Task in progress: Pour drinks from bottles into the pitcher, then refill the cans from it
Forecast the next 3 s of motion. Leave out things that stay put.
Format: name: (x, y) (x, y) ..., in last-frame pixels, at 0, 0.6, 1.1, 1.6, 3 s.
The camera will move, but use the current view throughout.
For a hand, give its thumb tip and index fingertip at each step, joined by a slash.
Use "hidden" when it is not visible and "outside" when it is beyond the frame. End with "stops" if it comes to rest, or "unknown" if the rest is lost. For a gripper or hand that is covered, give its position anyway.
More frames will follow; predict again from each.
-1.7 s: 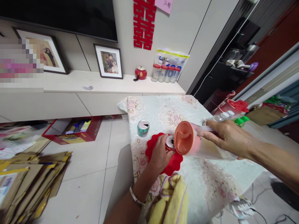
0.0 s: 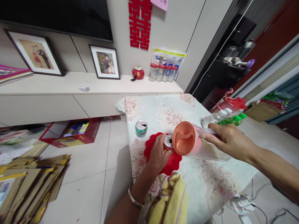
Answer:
clear pitcher with orange lid: (201, 142) (216, 140) (213, 142) stops
yellow towel with purple stripes: (169, 200) (169, 200) (169, 200) (169, 200) (177, 190)
right hand: (201, 136)/(215, 139) (255, 133)/(252, 147) (248, 147)/(238, 156) (231, 169)/(225, 175) (182, 155)/(174, 155)

